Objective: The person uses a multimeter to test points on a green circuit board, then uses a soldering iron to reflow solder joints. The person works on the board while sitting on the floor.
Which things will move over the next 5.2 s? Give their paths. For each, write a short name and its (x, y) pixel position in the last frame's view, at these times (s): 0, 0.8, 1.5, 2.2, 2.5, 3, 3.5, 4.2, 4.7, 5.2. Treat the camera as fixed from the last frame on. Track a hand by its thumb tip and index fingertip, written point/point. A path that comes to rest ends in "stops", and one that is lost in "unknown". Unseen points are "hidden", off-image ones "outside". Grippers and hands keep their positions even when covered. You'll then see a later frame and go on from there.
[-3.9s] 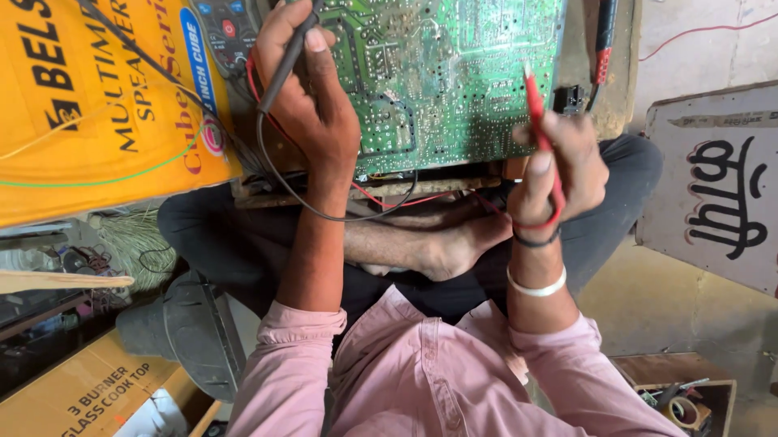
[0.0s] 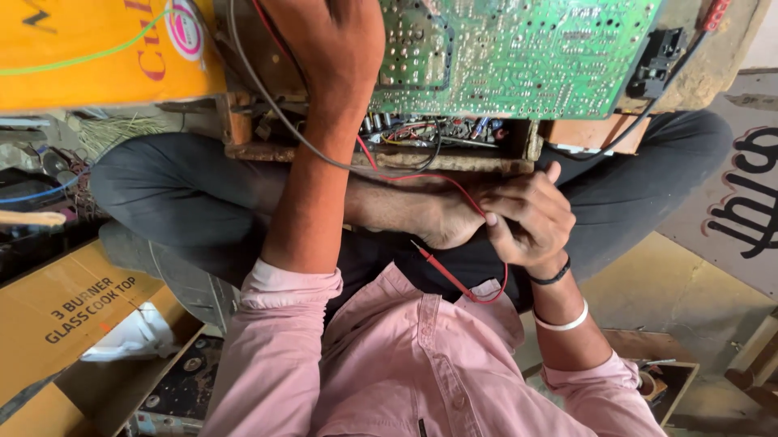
left hand: outside outside outside outside/(335, 0) outside outside outside outside/(330, 0) stops
right hand: (488, 205)/(490, 200) (491, 197)/(493, 191) (431, 178)/(447, 135) (423, 174)/(437, 123) (389, 177)/(385, 123) (391, 155)/(376, 107) (374, 170)/(393, 126) (391, 158)/(407, 144) (430, 131)/(447, 138) (422, 133)/(420, 118)

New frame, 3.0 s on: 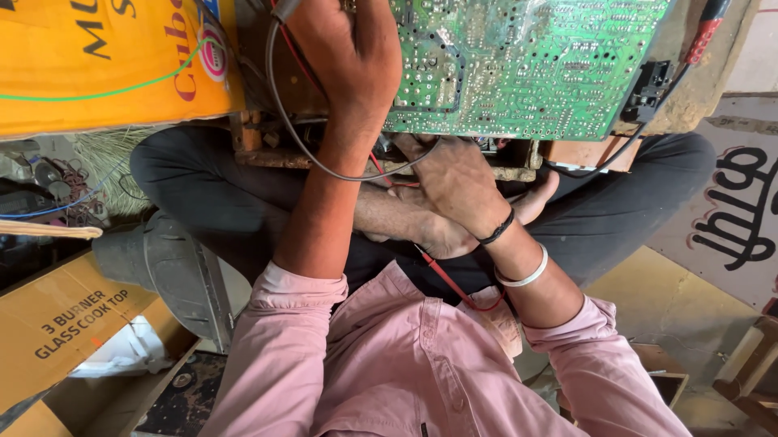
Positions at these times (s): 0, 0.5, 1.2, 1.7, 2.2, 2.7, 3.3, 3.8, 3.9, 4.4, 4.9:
black multimeter probe: (287, 8) (286, 8) (287, 11) (287, 13) (286, 16) (291, 11) outside (294, 3) (293, 4) outside outside
left hand: outside/(359, 24) outside/(359, 18) outside/(361, 28) outside/(368, 29) outside/(365, 29) outside/(357, 26) outside/(360, 4) outside outside/(366, 3) outside outside
right hand: (403, 169)/(390, 124) (388, 183)/(408, 141) (405, 172)/(420, 159) (442, 147)/(458, 154) (435, 149)/(434, 135) (391, 186)/(399, 161) (382, 194)/(396, 157) (432, 167)/(437, 149) (451, 162)/(461, 149) (509, 197)/(507, 169) (540, 191)/(537, 162)

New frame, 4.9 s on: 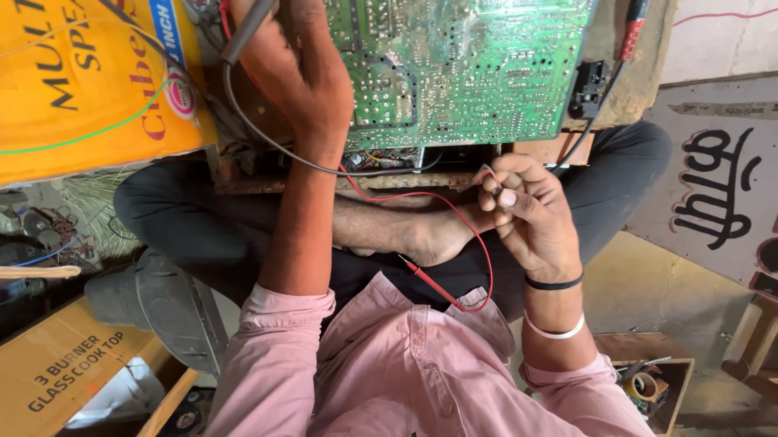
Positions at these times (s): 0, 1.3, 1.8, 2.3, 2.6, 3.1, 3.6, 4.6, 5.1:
black multimeter probe: (249, 28) (243, 33) (243, 35) (243, 32) (240, 29) (240, 32) (236, 40) stops
small black component with thin wires: (496, 182) (501, 200) (500, 194) (507, 189) (505, 191) (449, 224) (445, 222) (453, 210) (459, 203)
left hand: outside (301, 9)/(307, 5) (301, 10)/(307, 12) (302, 11)/outside (298, 4)/outside (299, 7)/(309, 16) (292, 5)/(303, 44) (294, 9)/(300, 49) (296, 10)/(297, 46)
right hand: (506, 193)/(500, 165) (520, 198)/(501, 199) (517, 191)/(497, 186) (525, 188)/(504, 183) (520, 190)/(503, 187) (464, 220)/(443, 223) (455, 212)/(441, 218) (466, 198)/(443, 197) (468, 207)/(451, 188)

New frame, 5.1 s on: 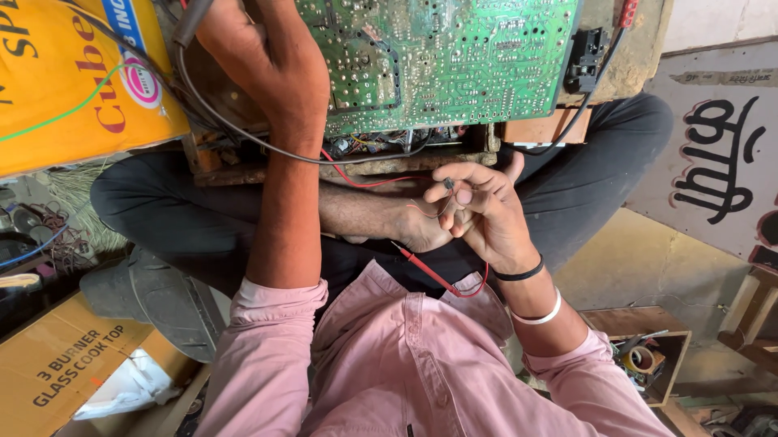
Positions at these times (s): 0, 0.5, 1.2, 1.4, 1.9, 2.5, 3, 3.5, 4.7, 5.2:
black multimeter probe: (193, 21) (191, 22) (189, 19) (187, 19) (191, 21) (195, 19) (198, 12) (204, 13) (200, 2) (202, 9)
small black component with thin wires: (449, 186) (454, 194) (448, 207) (445, 206) (443, 202) (432, 193) (422, 198) hidden (419, 189) (409, 195)
left hand: outside/(265, 22) outside/(263, 25) outside/(265, 28) outside/(263, 29) outside/(265, 28) outside/(270, 26) outside/(275, 24) outside/(280, 5) outside outside
right hand: (458, 189)/(440, 170) (456, 194)/(445, 187) (442, 211)/(433, 205) (441, 206)/(433, 204) (442, 203)/(429, 197) (432, 189)/(426, 172) (422, 190)/(420, 185) (410, 198)/(407, 185) (417, 198)/(411, 176) (398, 206)/(401, 181)

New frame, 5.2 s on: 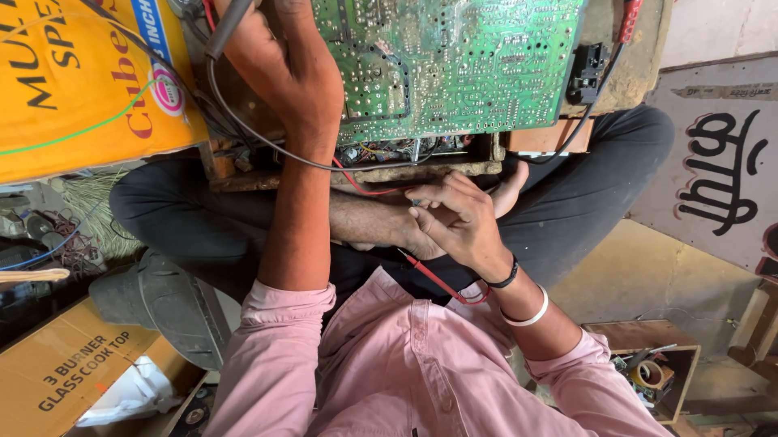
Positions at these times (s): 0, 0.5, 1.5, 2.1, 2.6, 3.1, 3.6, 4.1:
small black component with thin wires: (417, 203) (420, 205) (433, 196) (438, 196) (441, 176) hidden hidden hidden
left hand: outside outside/(293, 17) outside/(290, 41) outside/(290, 44) outside/(291, 44) outside/(293, 47) outside/(292, 42) outside/(292, 31)
right hand: (407, 214)/(410, 189) (412, 208)/(413, 191) (415, 201)/(426, 176) (437, 188)/(422, 188) (444, 180)/(446, 154) (436, 190)/(443, 152) (365, 195)/(387, 128) (369, 194)/(391, 127)

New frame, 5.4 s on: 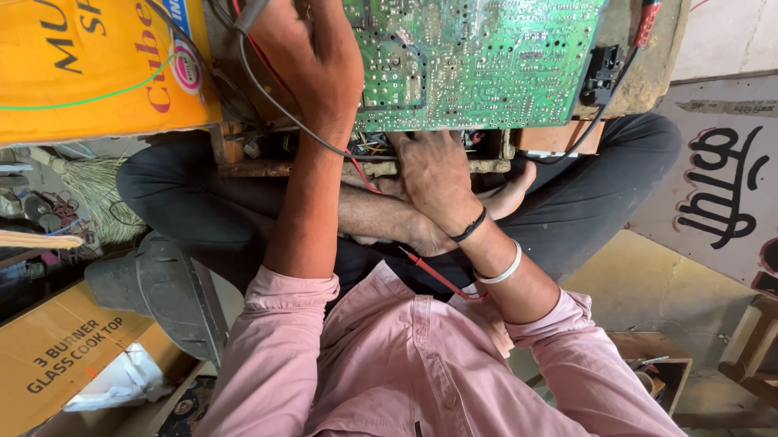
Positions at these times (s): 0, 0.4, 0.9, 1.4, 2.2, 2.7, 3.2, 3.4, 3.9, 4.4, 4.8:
left hand: outside/(311, 28) outside/(314, 26) outside/(311, 25) outside/(312, 27) outside/(314, 34) outside/(318, 39) outside/(316, 39) outside/(314, 41) outside/(315, 42) outside/(311, 45) outside/(312, 1)
right hand: (379, 185)/(394, 128) (375, 184)/(401, 133) (376, 187)/(393, 131) (372, 182)/(392, 136) (372, 160)/(399, 131) (365, 168)/(402, 141) (348, 175)/(386, 127) (348, 174)/(386, 132) (337, 188)/(374, 116) (340, 197)/(378, 117) (355, 189)/(376, 133)

